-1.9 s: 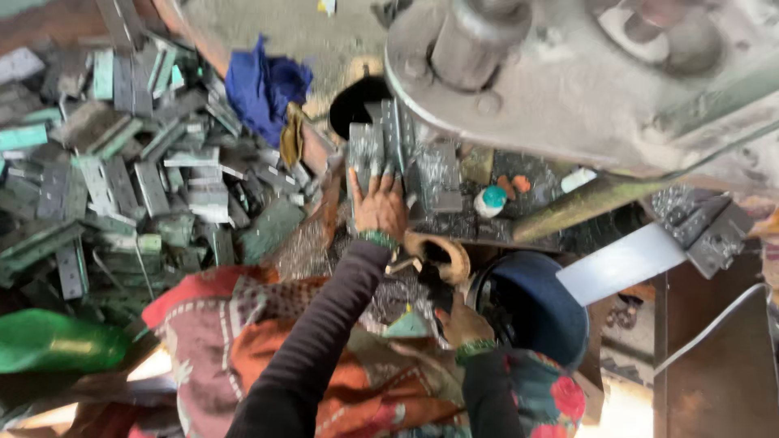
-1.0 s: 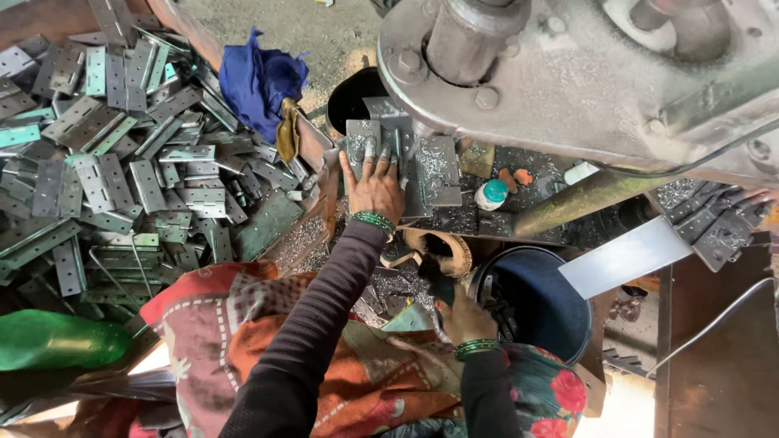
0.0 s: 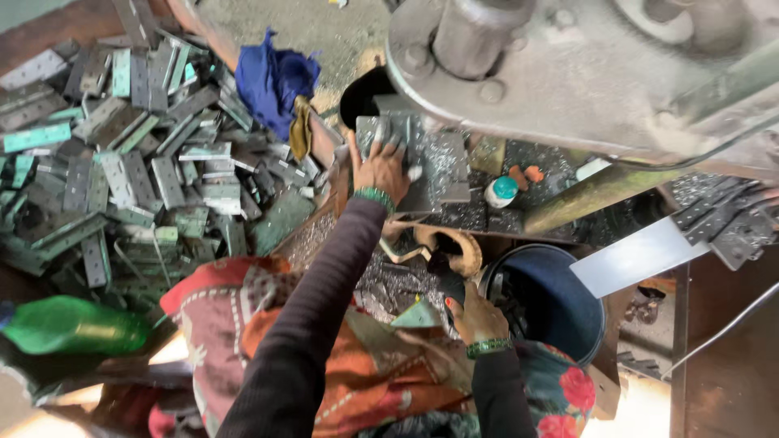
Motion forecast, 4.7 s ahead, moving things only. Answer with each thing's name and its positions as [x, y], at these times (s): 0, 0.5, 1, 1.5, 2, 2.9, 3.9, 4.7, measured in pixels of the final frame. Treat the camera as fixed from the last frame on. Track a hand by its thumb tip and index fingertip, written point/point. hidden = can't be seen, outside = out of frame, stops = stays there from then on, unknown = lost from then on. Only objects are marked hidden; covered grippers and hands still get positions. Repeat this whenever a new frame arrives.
steel hinge: hidden [423, 209] [407, 185] [406, 175] [407, 166] [406, 147] [407, 138] [404, 117]
left hand: [406, 175]/[401, 148] [408, 222]/[423, 210] [422, 220]/[420, 196] [406, 202]/[402, 172] [403, 192]/[402, 180] [402, 185]/[402, 160] [402, 172]/[402, 157] [399, 180]/[398, 159]
right hand: [451, 305]/[469, 292] [447, 295]/[468, 275] [444, 297]/[464, 287] [450, 294]/[468, 284] [457, 300]/[475, 282] [441, 300]/[458, 284] [455, 296]/[473, 282] [447, 301]/[465, 286]

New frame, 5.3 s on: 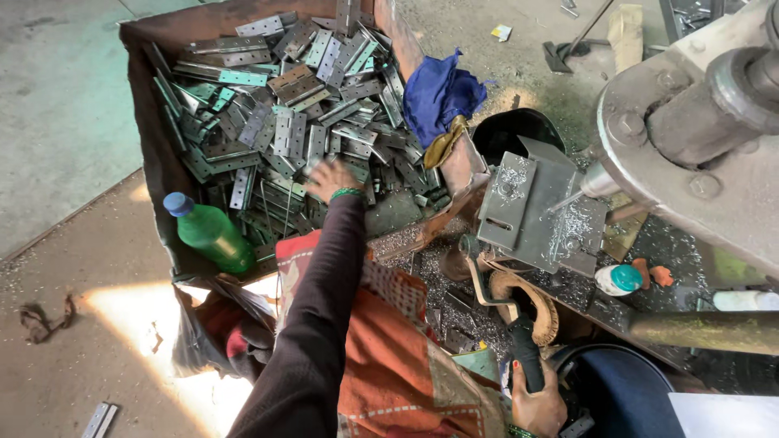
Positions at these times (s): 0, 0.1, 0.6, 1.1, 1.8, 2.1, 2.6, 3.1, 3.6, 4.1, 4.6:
steel hinge: [316, 144] [316, 144] [317, 151] [351, 164] [351, 154] [353, 156] [461, 214] [516, 238] [518, 264] [527, 245] [533, 232]
left hand: [356, 172]/[337, 146] [345, 179]/[328, 155] [332, 167]/[326, 164] [360, 173]/[358, 158] [363, 172]/[367, 154] [371, 167]/[372, 168] [451, 221]/[456, 204] [498, 269]/[512, 255] [490, 287]/[518, 277] [507, 266]/[531, 255] [519, 244]/[540, 233]

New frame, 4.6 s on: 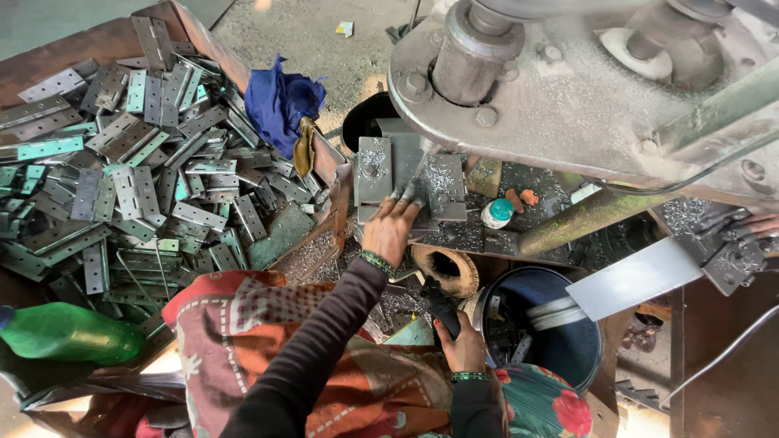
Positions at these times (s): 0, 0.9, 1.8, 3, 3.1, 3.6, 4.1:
steel hinge: [411, 201] [406, 214] [407, 200] [406, 171] [403, 169] [402, 162] [408, 162]
left hand: [404, 216]/[418, 199] [405, 251]/[400, 208] [412, 248]/[401, 211] [398, 202]/[400, 182] [398, 200]/[399, 179] [401, 192]/[399, 173] [408, 219]/[398, 189]
right hand: [438, 322]/[452, 313] [434, 323]/[449, 315] [452, 322]/[467, 304] [448, 326]/[464, 313] [437, 324]/[453, 314] [447, 328]/[462, 307] [448, 323]/[463, 306]

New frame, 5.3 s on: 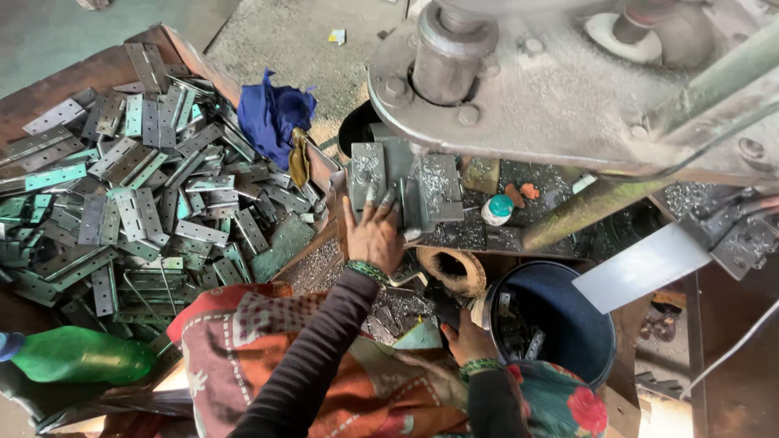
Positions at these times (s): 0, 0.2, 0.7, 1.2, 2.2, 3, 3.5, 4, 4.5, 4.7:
steel hinge: [403, 203] [404, 202] [403, 201] [401, 196] [400, 173] [400, 159] stops
steel hinge: hidden hidden hidden hidden hidden hidden hidden [240, 230] [261, 219] [354, 211]
left hand: [390, 234]/[395, 209] [401, 231]/[399, 210] [398, 230]/[398, 206] [405, 230]/[398, 206] [397, 209]/[399, 183] [379, 228]/[382, 203] [258, 222]/[237, 213] [246, 224]/[228, 215] [281, 211]/[265, 212] [354, 218]/[344, 202]
right hand: [441, 322]/[459, 312] [455, 323]/[472, 304] [458, 318]/[473, 304] [454, 329]/[472, 310] [445, 326]/[462, 310] [454, 327]/[473, 305] [457, 322]/[477, 306] [456, 325]/[471, 310] [449, 323]/[463, 309] [447, 324]/[464, 312]

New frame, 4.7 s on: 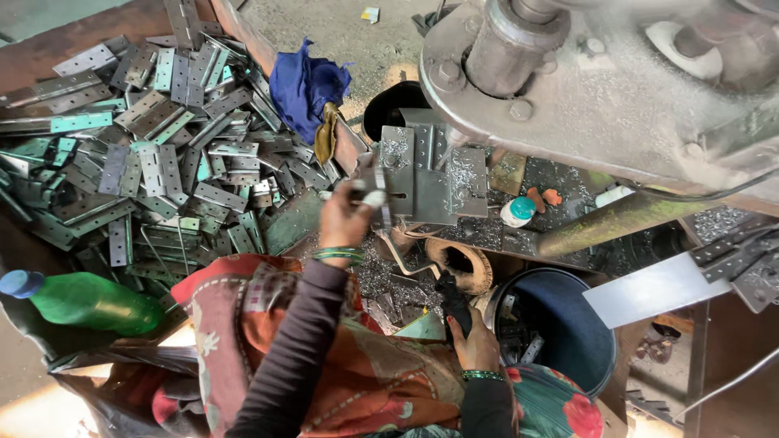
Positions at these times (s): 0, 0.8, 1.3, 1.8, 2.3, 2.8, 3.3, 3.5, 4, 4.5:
black-grip drill feed lever: [455, 304] [466, 293] [466, 297] [454, 303] [460, 300] [452, 307] [463, 299] [457, 300] [455, 305] [460, 296]
steel hinge: [430, 147] [432, 143] [433, 140] [434, 140] [432, 134] [433, 132] [430, 122] hidden hidden hidden
steel hinge: [375, 195] [430, 195] [431, 192] [429, 190] [429, 183] [430, 179] [431, 164] [431, 162] stops
left hand: [374, 202]/[365, 184] [423, 219]/[424, 189] [427, 217]/[428, 192] [423, 222]/[424, 200] [423, 203]/[426, 179] [426, 206]/[425, 182] [419, 197]/[423, 175] [421, 189]/[424, 171] [422, 193]/[423, 172] [423, 195]/[422, 174]
right hand: [451, 318]/[469, 308] [468, 314]/[487, 297] [464, 316]/[486, 295] [453, 322]/[471, 314] [455, 315]/[476, 305] [452, 317]/[471, 300] [461, 320]/[480, 307] [453, 317]/[474, 305] [456, 317]/[473, 305] [462, 322]/[481, 305]

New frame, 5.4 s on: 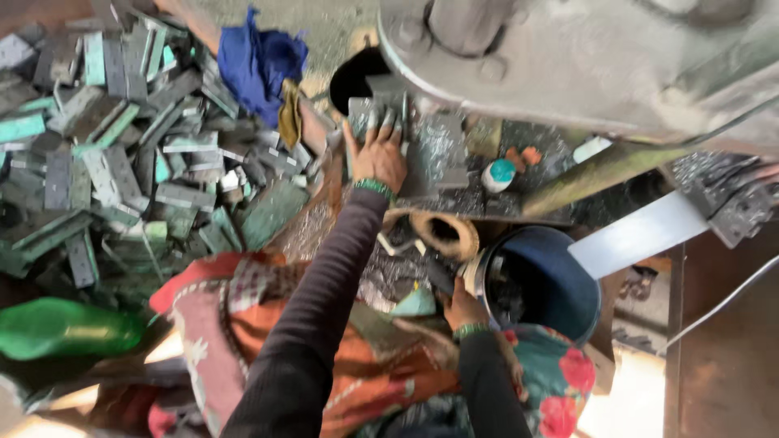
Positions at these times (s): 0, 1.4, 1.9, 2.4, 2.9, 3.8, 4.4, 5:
steel hinge: hidden [403, 171] [405, 162] [404, 161] [402, 160] [402, 144] [401, 133] [400, 133]
left hand: [398, 155]/[398, 132] [400, 201]/[399, 172] [400, 193]/[396, 165] [406, 196]/[397, 163] [405, 195]/[396, 164] [400, 186]/[397, 158] [395, 176]/[393, 153] [396, 181]/[394, 155]

